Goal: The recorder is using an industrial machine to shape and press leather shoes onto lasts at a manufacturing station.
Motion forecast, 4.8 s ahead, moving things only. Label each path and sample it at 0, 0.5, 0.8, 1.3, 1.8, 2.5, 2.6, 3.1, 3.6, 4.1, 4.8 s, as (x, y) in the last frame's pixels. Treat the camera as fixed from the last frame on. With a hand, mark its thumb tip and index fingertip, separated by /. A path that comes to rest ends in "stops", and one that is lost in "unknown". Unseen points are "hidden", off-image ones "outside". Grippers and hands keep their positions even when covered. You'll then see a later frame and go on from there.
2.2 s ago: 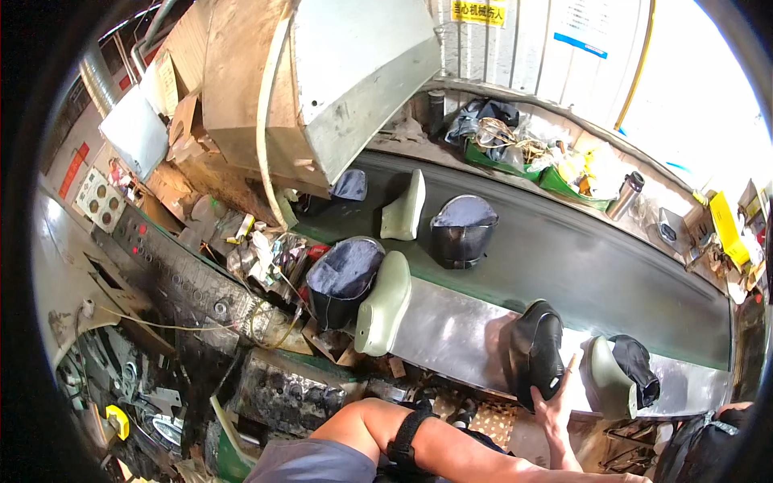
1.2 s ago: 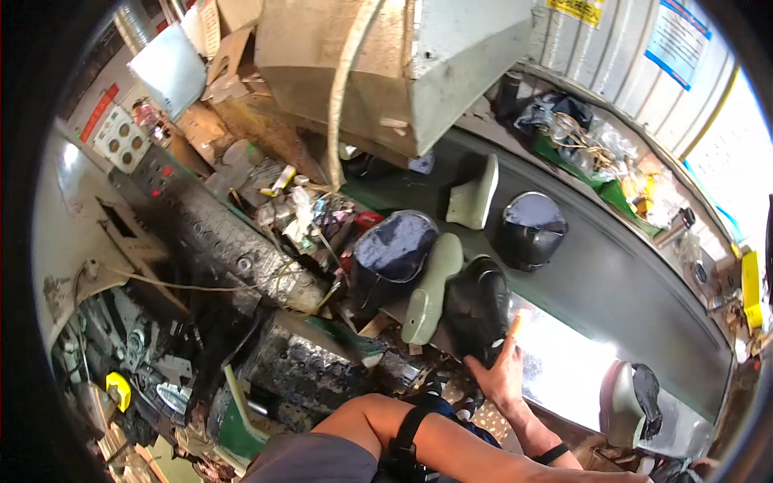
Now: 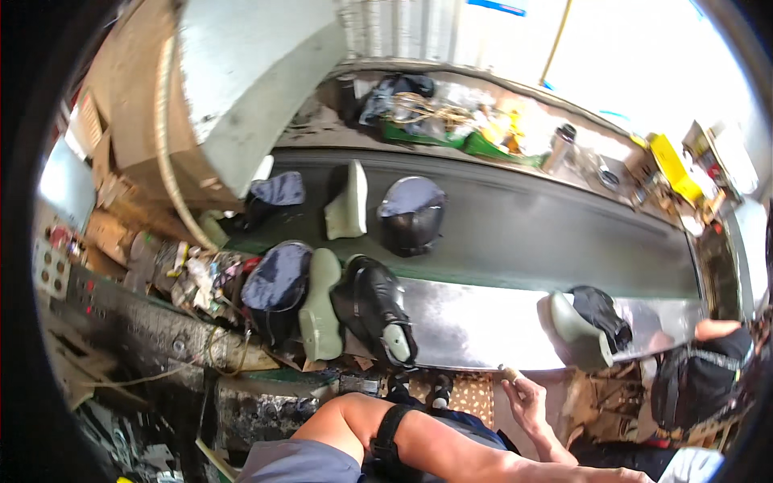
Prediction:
right hand: (506, 383)/(508, 384) (610, 375)/(615, 367) (589, 364)/(616, 340) (582, 355)/(608, 334) (599, 355)/(627, 333) (545, 369)/(561, 340) (520, 373)/(539, 335) (517, 369)/(535, 321) (519, 363)/(527, 327) (519, 360)/(535, 324) (522, 364)/(534, 325)

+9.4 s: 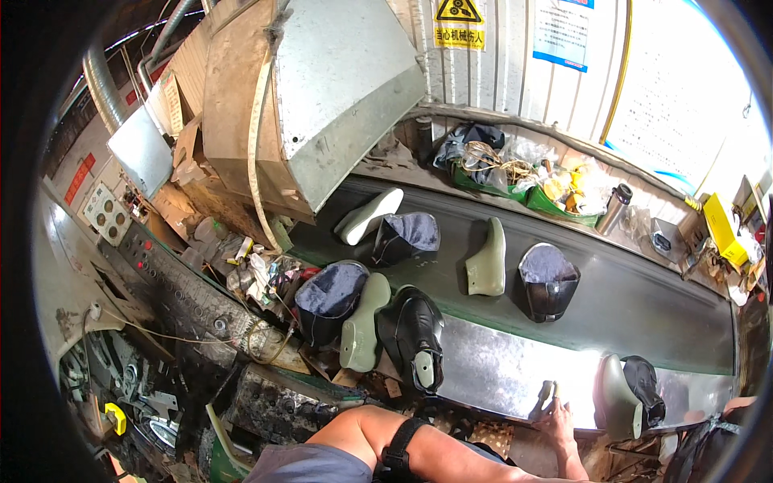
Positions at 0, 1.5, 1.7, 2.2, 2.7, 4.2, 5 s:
right hand: (536, 425)/(557, 392) (536, 426)/(556, 395) (535, 427)/(553, 400) (534, 428)/(554, 398) (533, 428)/(554, 399) (537, 426)/(553, 400) (533, 329)/(543, 311)

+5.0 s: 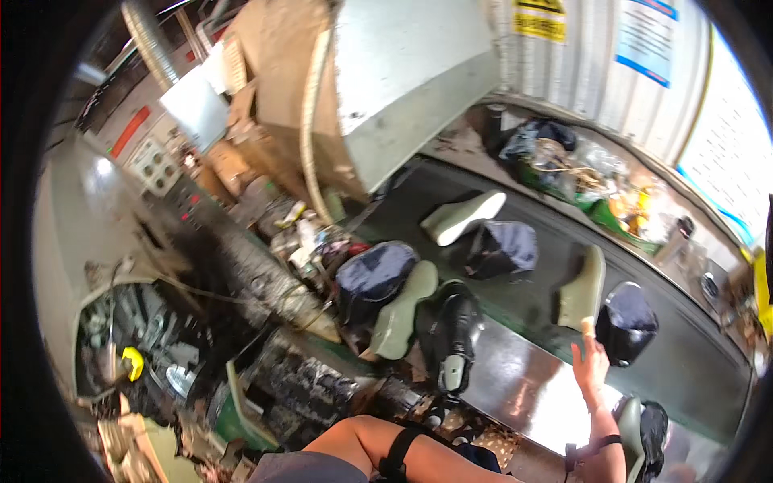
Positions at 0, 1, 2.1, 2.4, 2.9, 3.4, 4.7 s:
pale green shoe last: (582, 291) (581, 346) (575, 399) (580, 398) (582, 398) (594, 399) (592, 406)
right hand: (569, 350)/(583, 334) (614, 337)/(598, 339) (553, 446)/(589, 433) (552, 430)/(590, 408) (557, 430)/(588, 406) (568, 438)/(605, 412) (628, 473)/(654, 466)

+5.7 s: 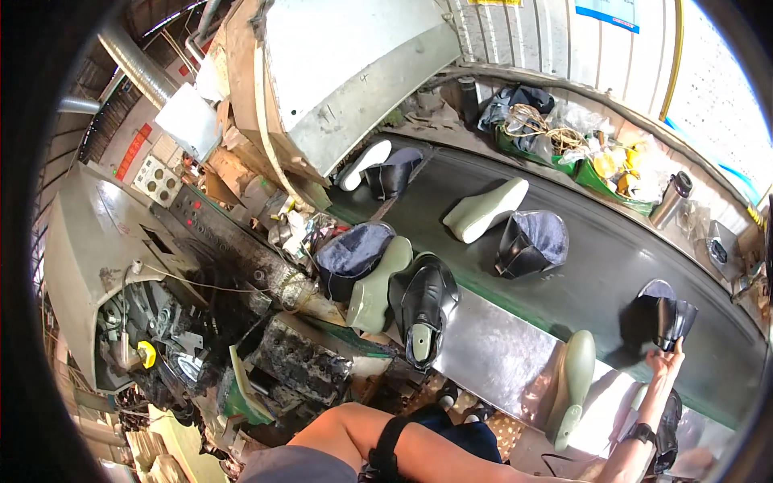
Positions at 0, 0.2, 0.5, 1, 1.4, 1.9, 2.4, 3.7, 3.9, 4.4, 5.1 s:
black leather shoe upper with purple lining: (665, 315) (671, 332) (656, 396) (578, 398) (578, 391) (577, 389) stops
right hand: (676, 337)/(670, 344) (683, 362)/(687, 355) (665, 447)/(677, 434) (538, 456)/(564, 447) (543, 440)/(599, 441) (549, 441)/(593, 433) (550, 441)/(580, 433) (550, 438)/(598, 428) (548, 441)/(599, 424) (552, 420)/(597, 401) (562, 433)/(586, 426)

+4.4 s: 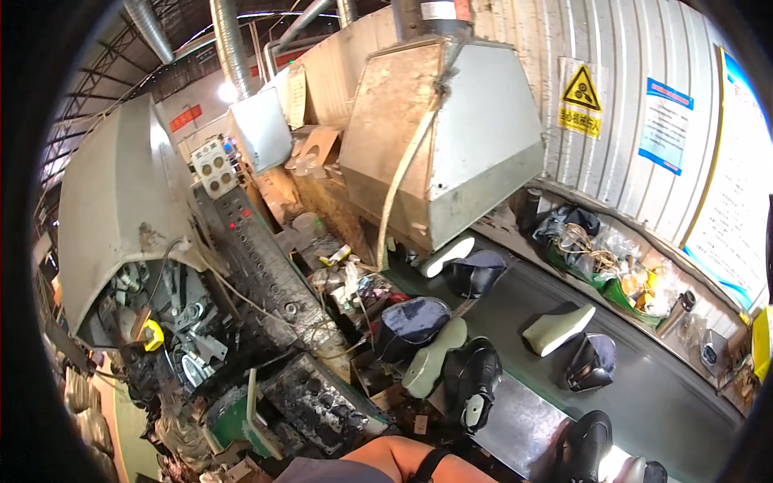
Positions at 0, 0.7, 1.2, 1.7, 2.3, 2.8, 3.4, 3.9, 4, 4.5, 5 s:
right hand: (560, 482)/(599, 465) outside outside outside outside outside outside outside outside outside outside

